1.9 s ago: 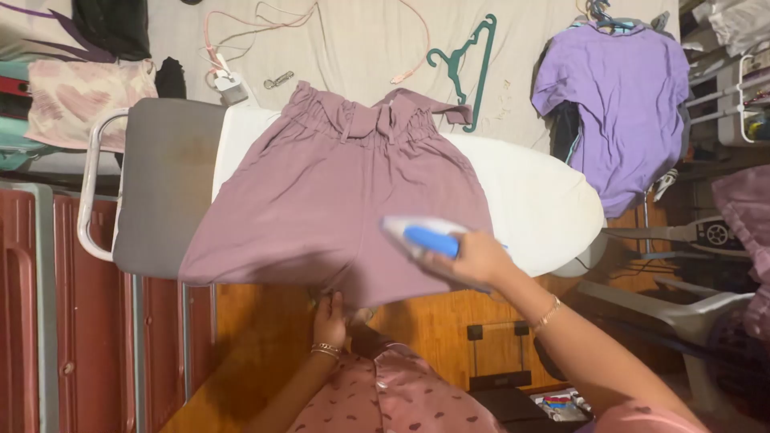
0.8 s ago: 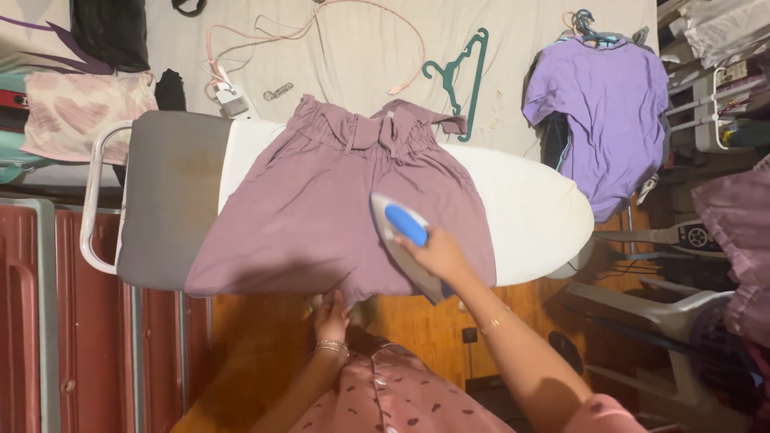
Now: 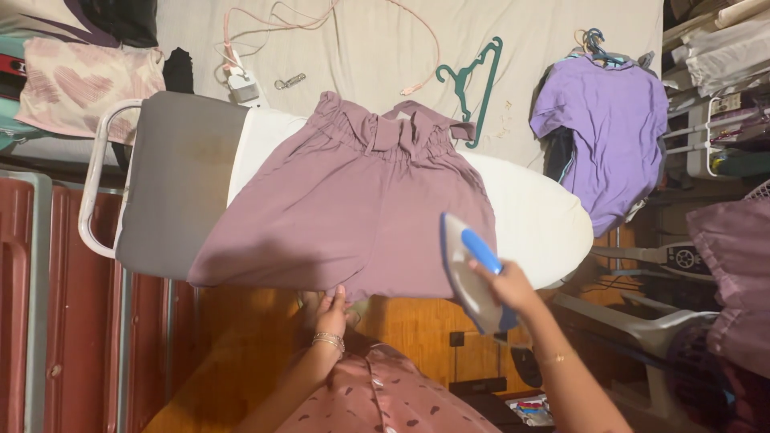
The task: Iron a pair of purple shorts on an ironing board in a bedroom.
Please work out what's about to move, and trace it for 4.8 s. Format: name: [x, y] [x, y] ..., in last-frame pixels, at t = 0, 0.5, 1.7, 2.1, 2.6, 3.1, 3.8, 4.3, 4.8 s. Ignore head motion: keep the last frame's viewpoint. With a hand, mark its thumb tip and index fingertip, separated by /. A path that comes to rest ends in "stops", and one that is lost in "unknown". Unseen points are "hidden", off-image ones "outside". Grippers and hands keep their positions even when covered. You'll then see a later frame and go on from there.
blue and white clothes iron: [476, 269] [411, 258] [326, 203] [309, 201] [288, 254] [284, 268] [344, 192] [324, 189] [339, 196]
mauve purple shorts: [355, 210] [354, 211] [349, 179] [348, 185] [347, 201] [343, 205] [334, 214] [339, 211] [350, 213]
left hand: [341, 288]/[346, 289] [337, 289]/[340, 290] [234, 164]/[226, 166] [216, 244]/[204, 244] [201, 260]/[197, 263] [200, 257]/[195, 262] [203, 251]/[199, 255] stops
right hand: [472, 263]/[477, 279] [398, 258]/[412, 272] [332, 217]/[347, 211] [317, 207]/[338, 212] [296, 261]/[312, 245] [290, 280]/[311, 262] [342, 179]/[365, 194] [321, 182]/[346, 198] [333, 199]/[362, 204]

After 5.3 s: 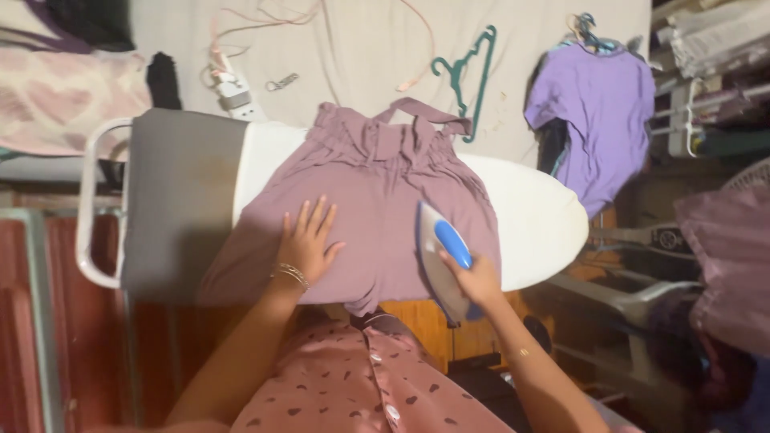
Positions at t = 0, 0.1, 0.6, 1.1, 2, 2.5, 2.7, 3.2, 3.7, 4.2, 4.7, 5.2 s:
blue and white clothes iron: [448, 257] [442, 233] [470, 243] [501, 257] [471, 286] [610, 231] [582, 220] [573, 223] stops
mauve purple shorts: [367, 223] [373, 216] [383, 216] [395, 215] [407, 224] [420, 227] [415, 221] [430, 215] [427, 129] [397, 187] [397, 201] [392, 203]
left hand: [343, 245]/[335, 207] [346, 245]/[337, 205] [345, 244]/[337, 205] [345, 245]/[336, 205] [342, 244]/[333, 203] [297, 197]/[273, 157] [301, 179]/[271, 147] [321, 149]/[317, 148] outside [393, 223]/[374, 208] [381, 176]/[366, 173] [395, 217]/[382, 225]
right hand: [441, 256]/[454, 273] [434, 225]/[448, 252] [461, 236]/[471, 263] [490, 251]/[498, 270] [455, 294]/[464, 294] [558, 222]/[579, 229] [533, 220]/[555, 215] [494, 216]/[495, 219] [570, 59]/[582, 43] [498, 258]/[521, 251] [508, 278]/[497, 286] [498, 305]/[489, 308]

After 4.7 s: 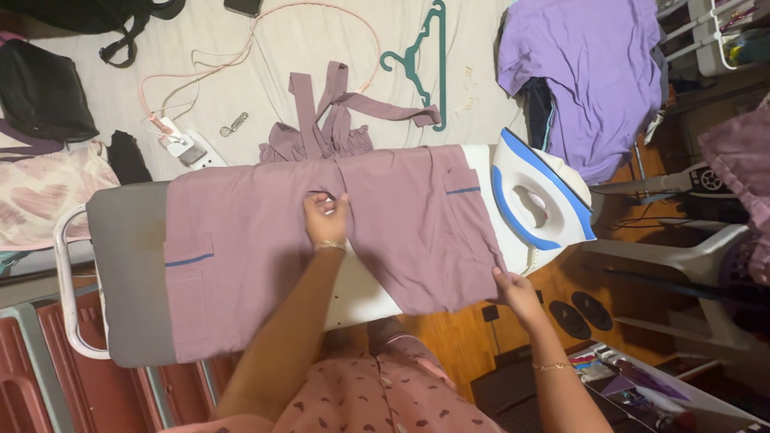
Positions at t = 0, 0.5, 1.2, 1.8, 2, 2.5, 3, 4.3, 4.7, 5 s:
mauve purple shorts: [334, 223] [334, 225] [332, 224] [341, 218] [340, 223] [359, 218] [371, 234] stops
small metal scissors: hidden hidden hidden hidden hidden hidden hidden hidden [450, 266] [491, 264]
left hand: [340, 196]/[324, 196] [360, 233]/[353, 243] [380, 307]/[375, 308] [393, 251]/[382, 243] [435, 200]/[438, 181] [448, 179]/[442, 174] [256, 239]/[239, 220] unknown
right hand: [495, 269]/[489, 279] [495, 298]/[489, 304] [477, 322]/[485, 322] [463, 205]/[468, 196] [461, 197]/[462, 197] [466, 199]/[465, 191] [415, 225]/[422, 228] [240, 279]/[226, 293] [451, 291]/[410, 265] [498, 275]/[468, 263]

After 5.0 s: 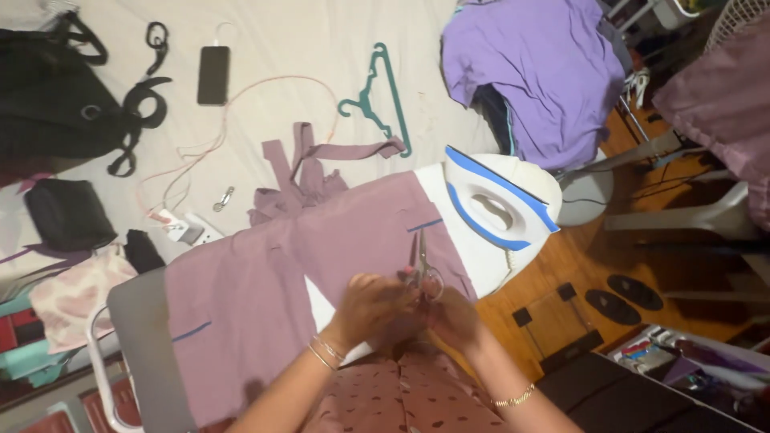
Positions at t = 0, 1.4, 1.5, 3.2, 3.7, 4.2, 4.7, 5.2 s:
mauve purple shorts: [307, 265] [308, 234] [311, 232] outside outside outside [306, 291] [320, 283]
small metal scissors: [422, 271] [404, 235] [403, 236] hidden hidden hidden hidden hidden
left hand: [398, 303]/[414, 291] [383, 205]/[380, 202] [383, 205]/[379, 203] unknown
right hand: [429, 279]/[408, 273] [415, 230]/[401, 251] [414, 230]/[401, 251] unknown

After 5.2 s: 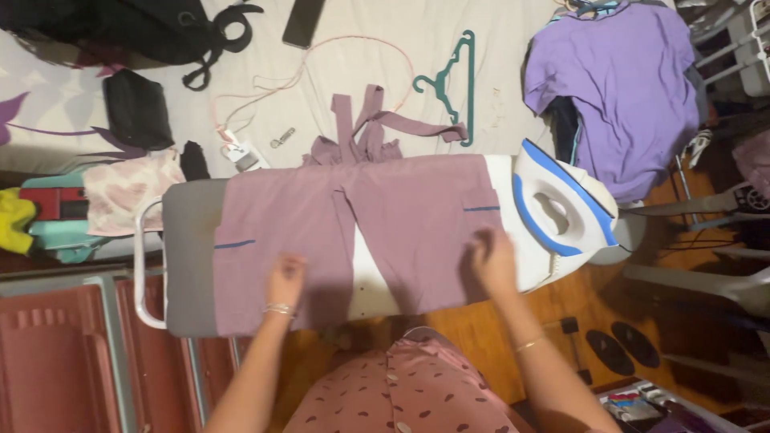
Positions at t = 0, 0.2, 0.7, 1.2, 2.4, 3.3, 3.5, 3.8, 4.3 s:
blue and white clothes iron: [559, 204] [547, 203] [525, 229] [393, 251] [403, 221] [362, 213] [357, 243] [451, 236] [446, 243]
mauve purple shorts: [355, 229] [348, 230] [337, 224] [341, 210] [329, 208] stops
left hand: [302, 263]/[298, 261] [364, 263]/[364, 261] [362, 266]/[360, 269] [335, 193]/[323, 177] [309, 183]/[305, 181] stops
right hand: [474, 242]/[480, 234] [511, 218]/[527, 204] [521, 232]/[538, 237] [390, 257]/[411, 262] [406, 218]/[423, 242] [358, 217]/[376, 231] [361, 251]/[380, 261] [451, 234]/[466, 258] [449, 248]/[460, 270]

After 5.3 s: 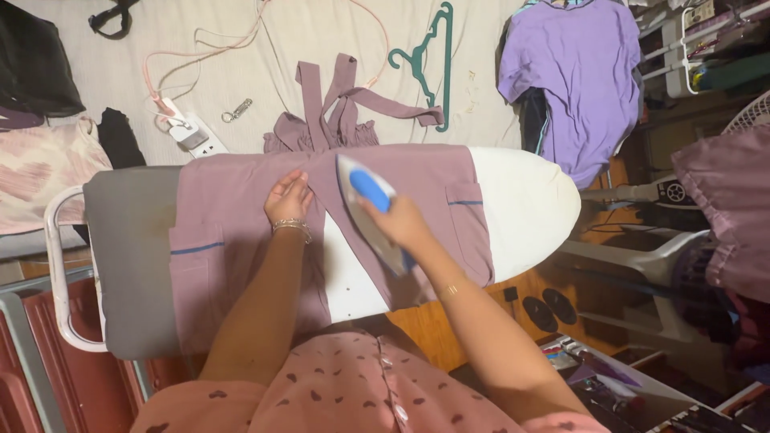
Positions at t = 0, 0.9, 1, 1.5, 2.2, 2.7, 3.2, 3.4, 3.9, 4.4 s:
blue and white clothes iron: [373, 210] [476, 235] [481, 221] [421, 279] [540, 266] [522, 244] [495, 231] [475, 228] [292, 195] [303, 176]
mauve purple shorts: [327, 210] [324, 203] [323, 209] [330, 213] [329, 220] [325, 213] [322, 208] [314, 214] [311, 225] [295, 228]
left hand: [305, 179]/[299, 174] [304, 181]/[299, 176] [304, 181]/[299, 177] [306, 183]/[300, 179] [405, 229]/[400, 209] [367, 235]/[355, 214] [410, 205]/[404, 201] [356, 238]/[355, 228] [181, 242]/[178, 249] [182, 243]/[180, 255]
right hand: [363, 209]/[386, 231] [470, 225]/[482, 250] [479, 209]/[488, 238] [414, 290]/[421, 288] [549, 255]/[548, 278] [534, 228]/[533, 248] [512, 216]/[509, 235] [487, 210]/[484, 231] [282, 200]/[311, 206] [308, 182]/[320, 183]

